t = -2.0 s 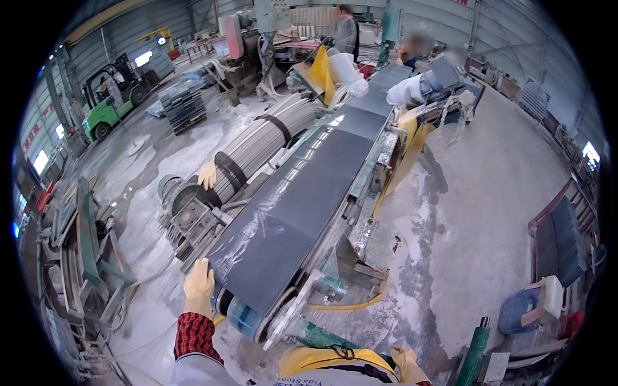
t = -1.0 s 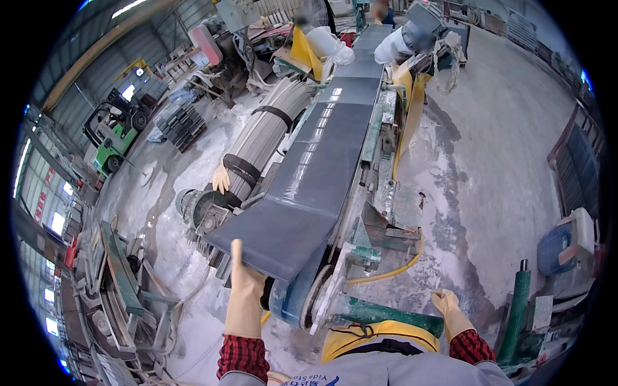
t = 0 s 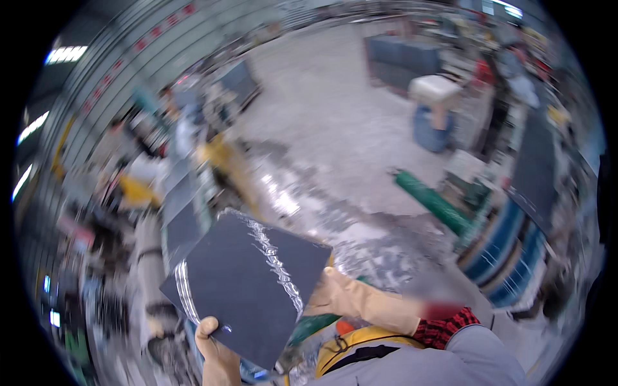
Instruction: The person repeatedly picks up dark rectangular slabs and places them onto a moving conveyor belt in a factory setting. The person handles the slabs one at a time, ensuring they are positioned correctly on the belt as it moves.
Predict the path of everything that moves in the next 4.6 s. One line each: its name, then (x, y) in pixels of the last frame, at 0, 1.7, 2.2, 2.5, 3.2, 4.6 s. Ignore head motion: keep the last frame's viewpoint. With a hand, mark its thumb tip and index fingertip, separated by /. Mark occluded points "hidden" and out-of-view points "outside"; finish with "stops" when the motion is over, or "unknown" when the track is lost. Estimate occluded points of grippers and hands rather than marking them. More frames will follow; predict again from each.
dark gray stone slab: (249, 285) (522, 226) (523, 224) (520, 214) stops
left hand: (215, 326)/(227, 302) (493, 216)/(492, 216) (487, 212)/(483, 212) (471, 212)/(468, 214) (358, 242)/(342, 228) (230, 303)/(217, 295)
right hand: (326, 279)/(303, 281) (506, 280)/(505, 276) (505, 276)/(489, 286) (505, 276)/(494, 282) (487, 275)/(478, 276) (341, 269)/(340, 273)

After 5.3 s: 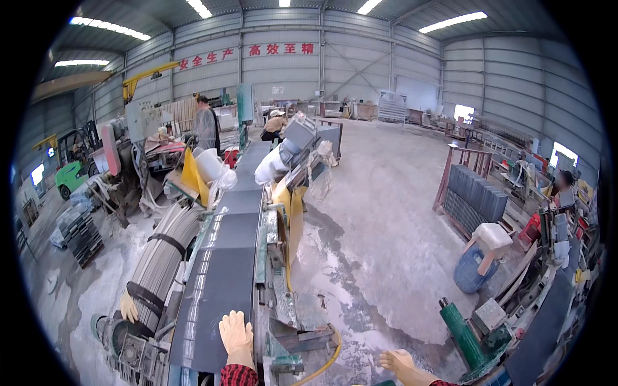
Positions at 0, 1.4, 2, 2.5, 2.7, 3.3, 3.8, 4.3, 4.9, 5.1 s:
left hand: (249, 326)/(241, 315) (231, 363)/(228, 351) (234, 347)/(227, 337) (235, 349)/(227, 340) (230, 353)/(222, 344) (234, 353)/(226, 344) (231, 353)/(226, 345) (173, 367)/(167, 367) (174, 378)/(165, 367) (173, 385)/(165, 376)
right hand: (388, 352)/(382, 354) (420, 376)/(416, 381) (380, 373)/(379, 378) (377, 376)/(375, 374) (373, 377)/(371, 378) (374, 377)/(373, 373) (381, 380)/(380, 375) (389, 374)/(391, 373) (376, 375)/(376, 377) (379, 377)/(378, 379)

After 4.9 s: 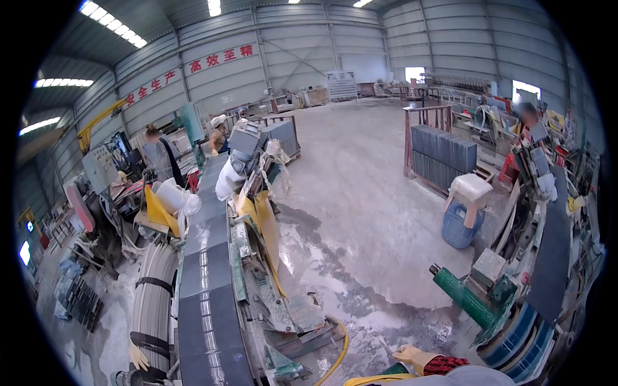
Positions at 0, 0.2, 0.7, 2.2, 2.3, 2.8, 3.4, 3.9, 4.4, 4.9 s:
dark gray stone slab: (216, 372) (216, 372) (216, 372) outside outside outside (530, 339) (545, 329) (545, 323) (549, 315)
left hand: outside outside outside outside outside outside (489, 338)/(484, 335) (521, 317)/(518, 316) (517, 317)/(515, 314) (521, 311)/(520, 309)
right hand: (392, 356)/(393, 358) (395, 358)/(396, 359) (398, 360)/(397, 361) (389, 349)/(387, 349) (388, 349)/(386, 349) (387, 379)/(365, 376) (515, 382)/(512, 373) (527, 369)/(522, 368) (525, 365)/(525, 361) (530, 357)/(521, 359)

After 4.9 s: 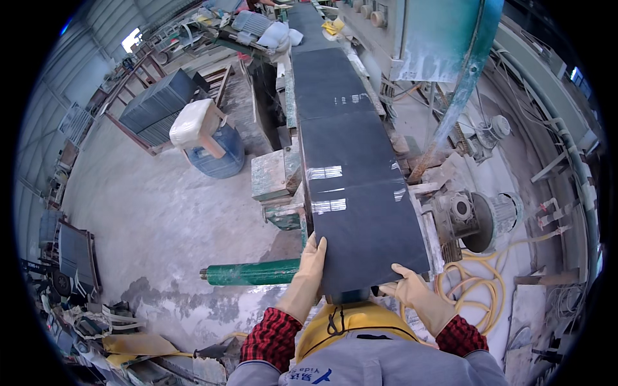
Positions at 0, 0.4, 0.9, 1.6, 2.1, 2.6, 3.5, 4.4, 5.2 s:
dark gray stone slab: (367, 234) outside stops
left hand: (325, 237)/(325, 228) (299, 252)/(299, 248) (271, 336)/(264, 327) outside outside outside outside outside outside
right hand: (394, 263)/(385, 269) (395, 260)/(388, 281) (377, 266)/(365, 274) (301, 340)/(297, 343) outside (249, 376)/(252, 374) (255, 378)/(259, 376) (264, 364)/(267, 364) (267, 362)/(270, 360)

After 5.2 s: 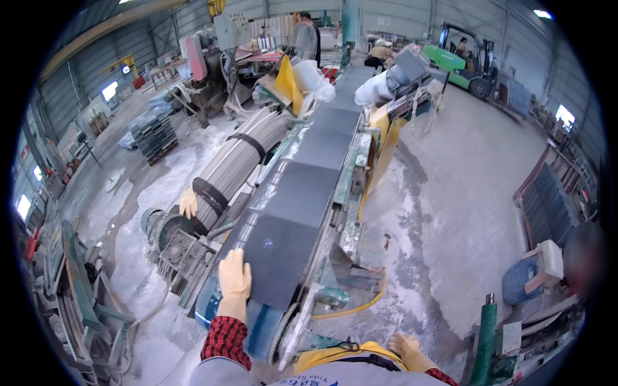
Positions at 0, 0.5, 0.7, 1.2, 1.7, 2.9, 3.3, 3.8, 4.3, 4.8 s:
left hand: (246, 265)/(240, 251) (278, 260)/(274, 247) (275, 259)/(271, 246) (275, 259)/(271, 247) (273, 261)/(270, 249) (268, 268)/(265, 255) (267, 270)/(264, 257) (265, 273)/(263, 259) (266, 278)/(264, 267) (218, 289)/(213, 276)

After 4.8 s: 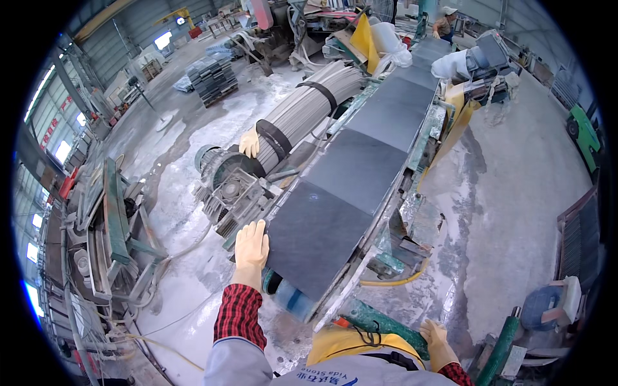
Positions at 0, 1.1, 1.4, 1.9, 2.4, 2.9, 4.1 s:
dark gray stone slab: (311, 236) (307, 243) (303, 247) (308, 253) (442, 354) outside outside
left hand: (268, 236)/(264, 222) (271, 267)/(271, 264) (256, 253)/(265, 252) (264, 254)/(273, 239) (348, 338)/(375, 314) outside outside
right hand: (428, 320)/(428, 321) (420, 315)/(419, 315) (421, 316)/(418, 316) (415, 315)/(408, 312) (418, 359)/(416, 339) outside outside

